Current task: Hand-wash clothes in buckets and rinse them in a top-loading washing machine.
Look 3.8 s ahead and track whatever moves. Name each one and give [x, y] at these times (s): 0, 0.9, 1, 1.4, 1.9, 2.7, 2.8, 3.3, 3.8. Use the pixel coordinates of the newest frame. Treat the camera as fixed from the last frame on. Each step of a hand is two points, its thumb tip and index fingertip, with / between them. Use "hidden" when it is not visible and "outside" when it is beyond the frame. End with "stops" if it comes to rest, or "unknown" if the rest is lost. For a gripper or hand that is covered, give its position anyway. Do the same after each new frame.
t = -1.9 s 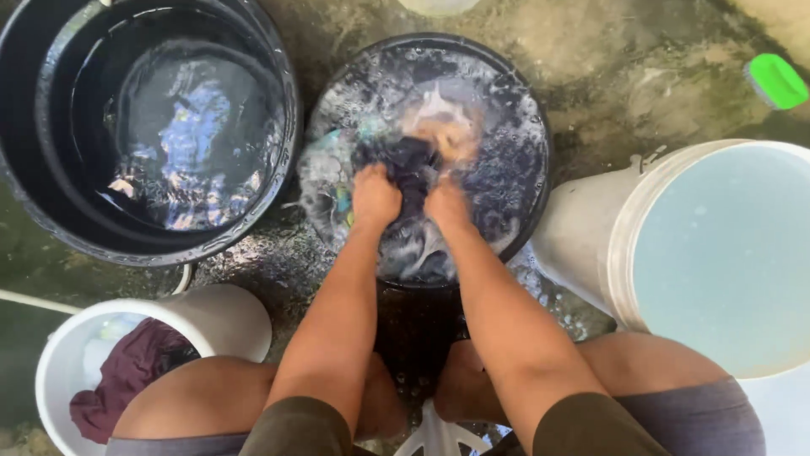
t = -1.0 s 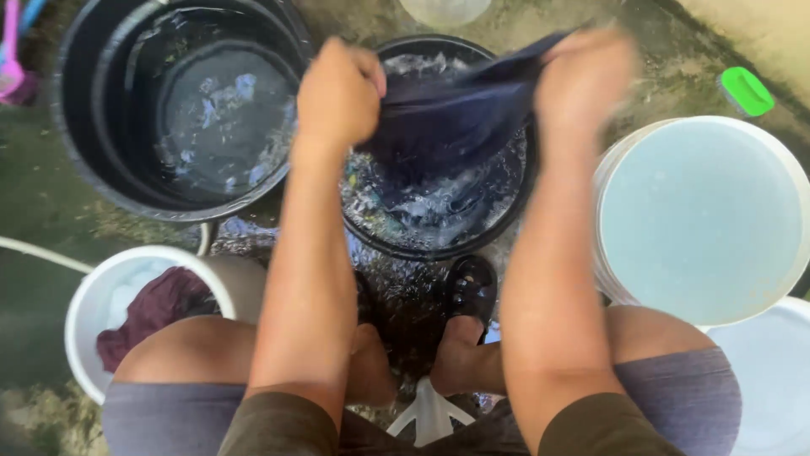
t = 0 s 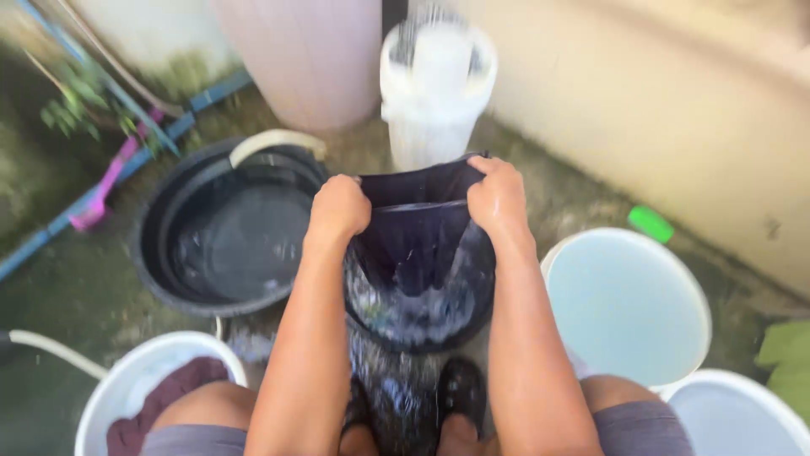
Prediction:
dark navy garment: [415, 228] [411, 284] [407, 285] [411, 297] [402, 230] [398, 308] [405, 337] [407, 255] [406, 232]
left hand: [356, 199]/[358, 191] [389, 309]/[379, 276] [392, 314]/[381, 283] [380, 279]/[379, 278] [310, 162]/[315, 112] [398, 323]/[378, 307] [393, 323]/[385, 314] [359, 218]/[359, 202] [312, 150]/[303, 105]
right hand: [483, 185]/[472, 163] [432, 310]/[436, 273] [426, 317]/[433, 281] [442, 283]/[441, 279] [512, 135]/[492, 106] [416, 334]/[419, 318] [422, 342]/[422, 329] [457, 212]/[446, 194] [521, 132]/[510, 137]

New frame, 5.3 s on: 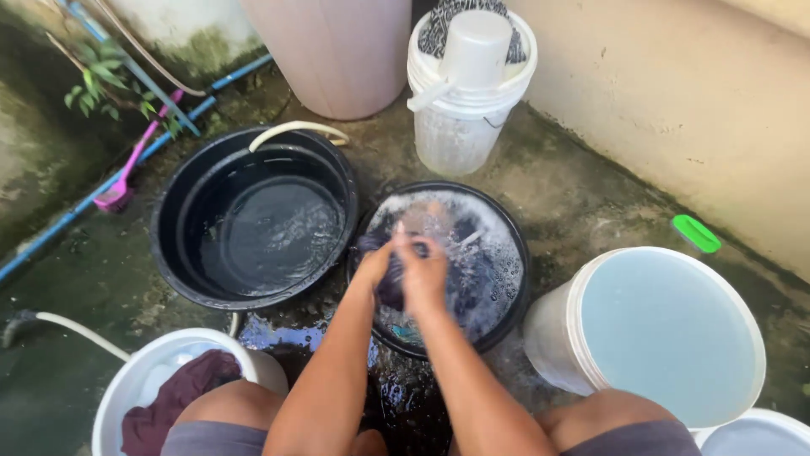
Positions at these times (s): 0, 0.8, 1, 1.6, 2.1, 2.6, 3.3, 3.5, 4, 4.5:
dark navy garment: [390, 272] [417, 291] [431, 266] [414, 279] [422, 261] [418, 240] [424, 260] [409, 263] [419, 261] [430, 269]
left hand: [390, 238]/[395, 243] [418, 290]/[402, 279] [412, 251]/[405, 243] [381, 246]/[402, 242] [402, 291]/[381, 271] [393, 235]/[373, 231] [386, 237]/[426, 248] [381, 231]/[416, 238] [431, 261]/[426, 258] [430, 247]/[416, 240]
right hand: [411, 238]/[410, 242] [442, 313]/[444, 308] [455, 277]/[441, 278] [402, 245]/[405, 258] [455, 287]/[477, 271] [442, 253]/[439, 235] [446, 239]/[437, 232] [414, 251]/[419, 237] [440, 245]/[416, 248] [445, 242]/[429, 244]

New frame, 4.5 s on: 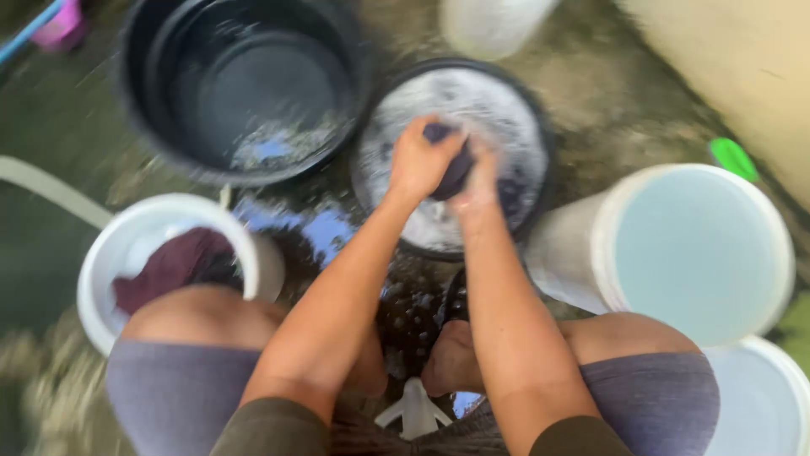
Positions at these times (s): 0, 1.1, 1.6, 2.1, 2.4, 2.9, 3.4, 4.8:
dark navy garment: [449, 162] [160, 256] stops
light blue garment with multicolored band: hidden [389, 162] [442, 181] [378, 158] [432, 176] [448, 144] [413, 169] [394, 171]
left hand: [456, 135]/[438, 126] [353, 165]/[356, 161] [433, 163]/[433, 163] [388, 147]/[396, 166] [407, 165]/[408, 152] [441, 135]/[437, 115] [395, 142]/[403, 144] [417, 147]/[411, 154]
right hand: [468, 134]/[448, 134] [384, 181]/[396, 184] [451, 183]/[438, 183] [400, 145]/[392, 152] [457, 185]/[458, 177] [491, 160]/[485, 169] [397, 158]/[400, 164] [431, 145]/[430, 157]

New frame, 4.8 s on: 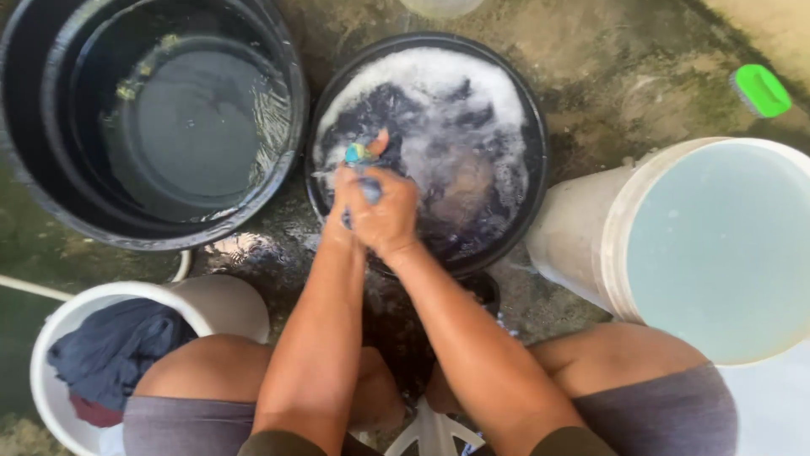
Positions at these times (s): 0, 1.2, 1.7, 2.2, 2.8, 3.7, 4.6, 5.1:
light blue garment with multicolored band: [362, 181] [376, 150] [403, 191] [425, 146] outside [114, 323] [84, 367] [84, 367]
dark brown garment with orange band: [462, 190] [462, 190] [462, 190] [462, 190] [462, 190] [462, 190] [402, 192] [347, 166]
left hand: [386, 145]/[381, 152] [341, 121]/[364, 122] [371, 123]/[416, 145] [435, 139]/[432, 148] [76, 220]/[62, 246] [100, 306]/[119, 313] [385, 196]/[384, 196] [344, 139]/[370, 149]
right hand: [395, 150]/[399, 162] [402, 162]/[407, 123] [386, 171]/[390, 166] [448, 132]/[442, 133] [132, 182]/[147, 210] [129, 295]/[142, 293] [409, 211]/[411, 215] [334, 164]/[344, 154]

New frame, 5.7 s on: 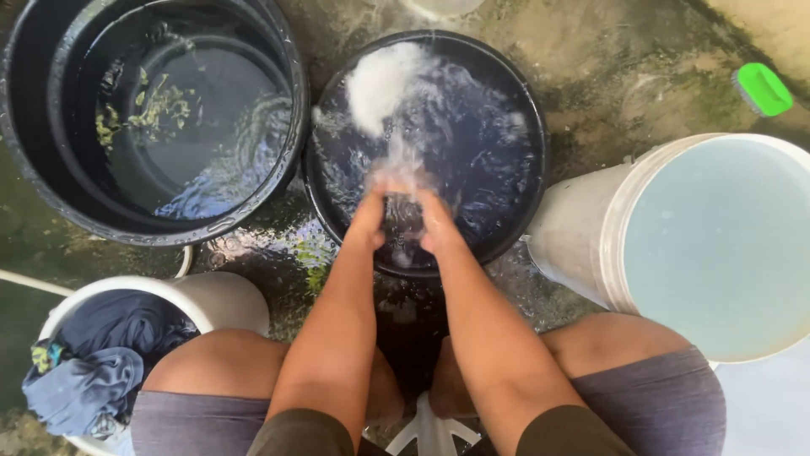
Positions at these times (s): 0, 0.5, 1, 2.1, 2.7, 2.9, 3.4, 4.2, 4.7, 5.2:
dark brown garment with orange band: [400, 203] [390, 184] [379, 187] [367, 133] [387, 136] [407, 137] [292, 145] [107, 328] [139, 318] [139, 318]
left hand: [385, 181]/[395, 183] [379, 155]/[389, 156] [386, 162]/[406, 177] [348, 131]/[385, 119] [382, 125]/[397, 123] [397, 130]/[398, 137] [289, 136]/[252, 146] [88, 386]/[8, 370] [89, 395]/outside [108, 390]/outside
right hand: [413, 188]/[408, 188] [414, 160]/[415, 157] [380, 187]/[383, 188] [375, 140]/[390, 127] [401, 125]/[404, 138] [421, 123]/[422, 126] [317, 114]/[294, 119] [119, 333]/[134, 313] [98, 365]/[115, 307] [116, 370]/[117, 328]

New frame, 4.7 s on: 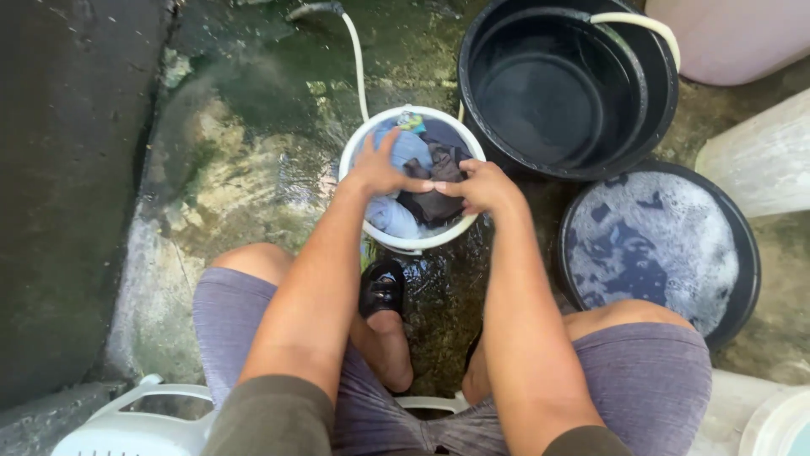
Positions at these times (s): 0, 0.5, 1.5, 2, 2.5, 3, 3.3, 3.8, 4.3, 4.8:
left hand: [426, 197]/[394, 130] [427, 205]/[405, 124] [422, 150]/[403, 143] [418, 218]/[415, 140] [586, 172]/[586, 167] [795, 298]/[790, 293] outside outside outside unknown
right hand: [442, 188]/[463, 170] [440, 201]/[465, 183] [427, 147]/[430, 146] [456, 188]/[464, 174] [570, 187]/[571, 172] [769, 299]/[780, 292] [802, 317]/outside outside outside unknown

